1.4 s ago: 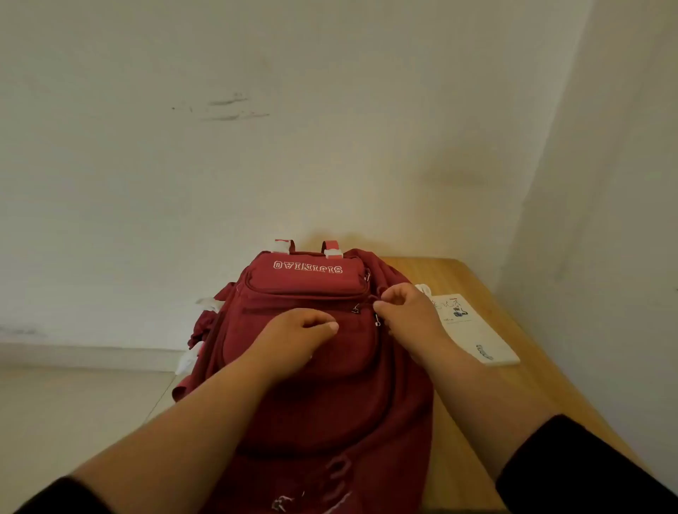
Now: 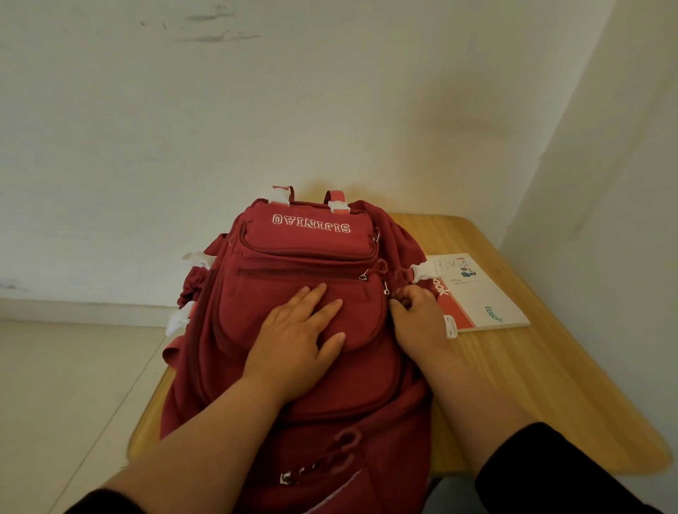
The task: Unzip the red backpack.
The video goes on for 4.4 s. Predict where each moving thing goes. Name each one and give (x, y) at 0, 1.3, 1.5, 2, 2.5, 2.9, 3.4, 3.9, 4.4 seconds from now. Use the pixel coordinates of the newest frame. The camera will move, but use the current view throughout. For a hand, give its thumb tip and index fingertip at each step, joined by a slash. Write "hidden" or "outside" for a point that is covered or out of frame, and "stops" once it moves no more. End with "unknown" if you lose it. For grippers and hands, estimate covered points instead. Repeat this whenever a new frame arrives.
left hand: (341, 334)/(340, 294) (342, 337)/(339, 295) (343, 337)/(339, 296) (342, 337)/(340, 296) (343, 337)/(339, 295) (355, 349)/(363, 337) (379, 398)/(377, 378) (382, 399)/(381, 389) (341, 413)/(338, 409)
right hand: (392, 299)/(390, 301) (388, 338)/(401, 351) (383, 350)/(401, 354) (405, 335)/(410, 339) (383, 381)/(399, 392) (363, 384)/(387, 403) (363, 378)/(373, 391) (397, 372)/(367, 379) (382, 377)/(361, 381)

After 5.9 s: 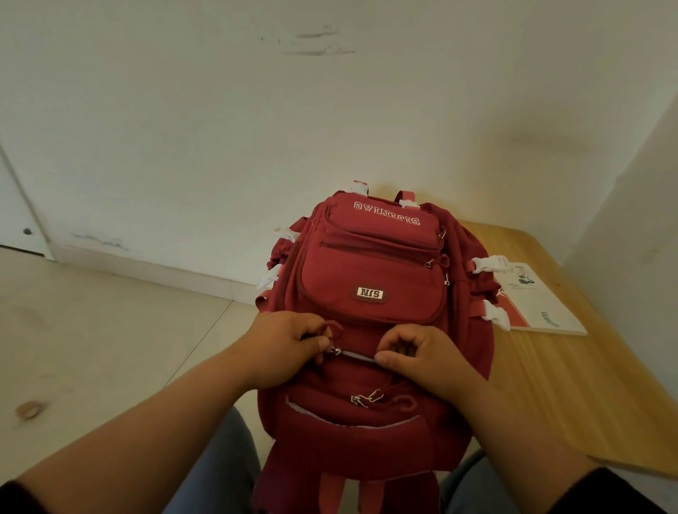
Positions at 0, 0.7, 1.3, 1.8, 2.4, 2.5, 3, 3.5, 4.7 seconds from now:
left hand: (328, 336)/(327, 352) (321, 349)/(321, 348) (322, 344)/(318, 347) (301, 336)/(297, 336) (272, 315)/(273, 321) (275, 313)/(272, 321) (275, 315)/(275, 319) (274, 282)/(275, 285) (287, 247)/(286, 252)
right hand: (372, 358)/(377, 355) (331, 352)/(326, 342) (335, 358)/(331, 354) (337, 353)/(333, 351) (337, 350)/(331, 349) (330, 348)/(326, 343) (288, 328)/(295, 332) (292, 333)/(300, 336) (293, 332)/(299, 335)

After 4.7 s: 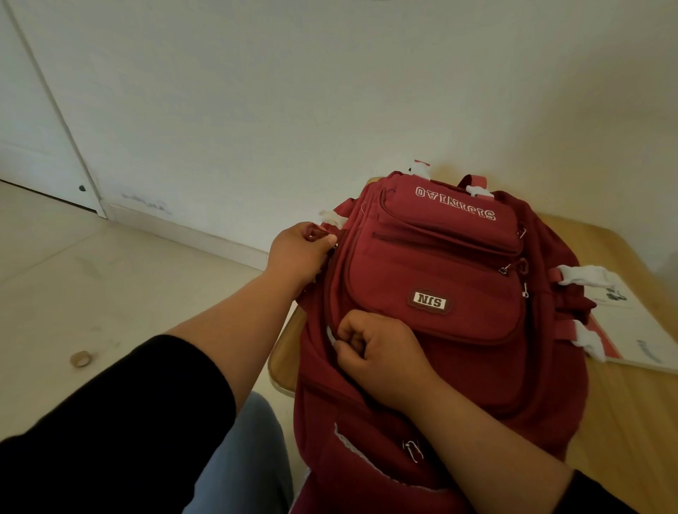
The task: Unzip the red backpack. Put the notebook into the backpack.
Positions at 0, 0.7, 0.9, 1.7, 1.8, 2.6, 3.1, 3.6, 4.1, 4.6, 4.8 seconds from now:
white and red notebook: (629, 321) (629, 321) (629, 321) (629, 321) (629, 321) (629, 321) (629, 321) (629, 321) (634, 326) (628, 349) (623, 347)
left hand: (333, 236)/(332, 242) (333, 241)/(331, 243) (334, 239)/(333, 241) (331, 225)/(314, 218) (327, 226)/(305, 216) (383, 241)/(380, 232) (526, 260)/(505, 224) (655, 331)/(639, 289) outside/(666, 354) (673, 383)/(641, 358) (671, 387)/(648, 356)
right hand: (335, 340)/(343, 346) (324, 277)/(352, 267) (332, 271)/(354, 272) (334, 278)/(355, 276) (333, 279)/(355, 274) (412, 274)/(414, 271) (539, 287)/(533, 279) (636, 322)/(632, 304) (615, 357)/(602, 348) (637, 365)/(629, 360) (638, 372)/(676, 361)

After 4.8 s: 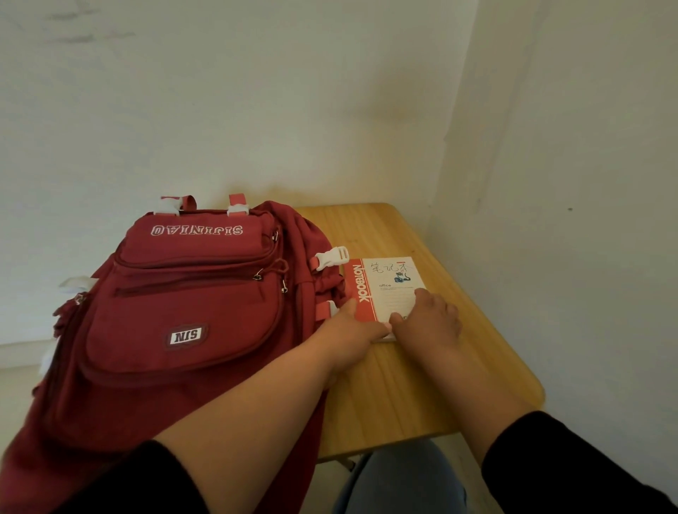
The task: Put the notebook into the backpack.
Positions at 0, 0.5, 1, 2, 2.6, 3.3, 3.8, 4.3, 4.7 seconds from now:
red backpack: (186, 355) (186, 355) (186, 355) (186, 355) (182, 366) (178, 377) (182, 375) (175, 377) (172, 383)
white and red notebook: (388, 296) (390, 293) (392, 276) (338, 292) (337, 306) (344, 312) (358, 317) (309, 342) (254, 341)
left hand: (388, 320)/(380, 301) (375, 300)/(387, 308) (369, 309)/(372, 293) (274, 319)/(279, 319) (261, 404)/(257, 369) (210, 338)/(211, 356) (161, 276)/(180, 286) (166, 278)/(181, 290) (170, 268)/(183, 287)
right hand: (394, 313)/(417, 292) (402, 309)/(417, 300) (397, 299)/(419, 288) (360, 292)/(362, 272) (357, 309)/(358, 283) (366, 315)/(364, 291) (377, 325)/(370, 297) (324, 338)/(310, 312) (264, 328)/(254, 313)

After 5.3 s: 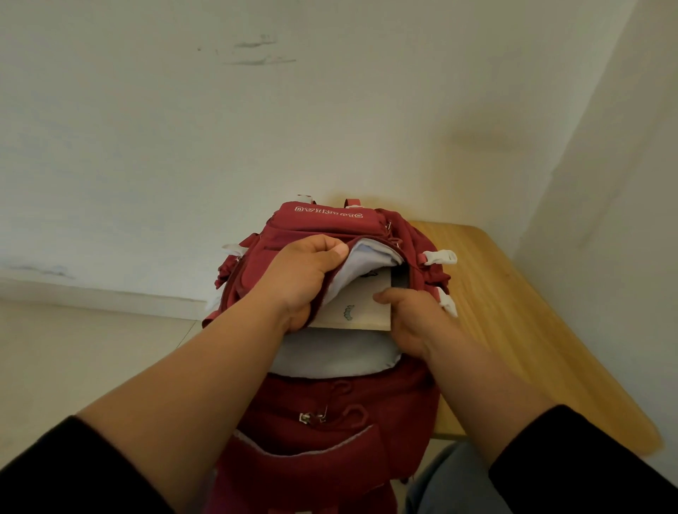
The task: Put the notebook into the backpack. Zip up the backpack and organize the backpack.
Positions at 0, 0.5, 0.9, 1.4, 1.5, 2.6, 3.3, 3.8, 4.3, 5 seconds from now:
red backpack: (320, 334) (321, 332) (323, 332) (322, 334) (322, 333) (323, 337) (333, 327) stops
left hand: (342, 246)/(354, 256) (343, 253)/(354, 267) (344, 255)/(355, 265) (348, 268)/(356, 277) (349, 269)/(356, 278) (345, 298)/(348, 307) (256, 278)/(267, 268) (228, 284)/(246, 252) (236, 272)/(243, 264) (226, 280)/(232, 277)
right hand: (368, 299)/(359, 291) (363, 307)/(362, 284) (363, 280)/(351, 274) unknown

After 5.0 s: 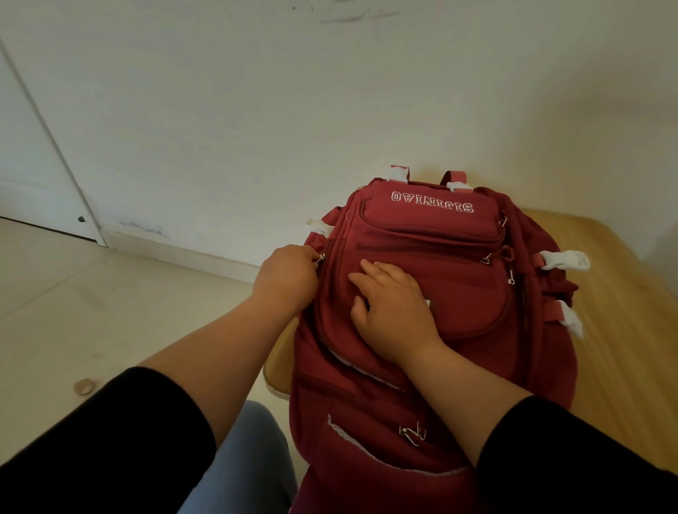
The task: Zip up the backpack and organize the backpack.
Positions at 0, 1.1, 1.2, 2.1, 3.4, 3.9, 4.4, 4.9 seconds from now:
left hand: (311, 260)/(316, 257) (305, 290)/(304, 298) (303, 290)/(303, 297) (300, 302)/(307, 307) (329, 380)/(333, 296) (328, 381)/(334, 303) (330, 380)/(336, 304) (333, 378)/(339, 300)
right hand: (357, 300)/(352, 276) (342, 298)/(351, 271) (336, 310)/(353, 280) (336, 308)/(319, 281) (343, 365)/(339, 366) (403, 388)/(398, 397) (482, 387)/(474, 395) (499, 378)/(497, 392)

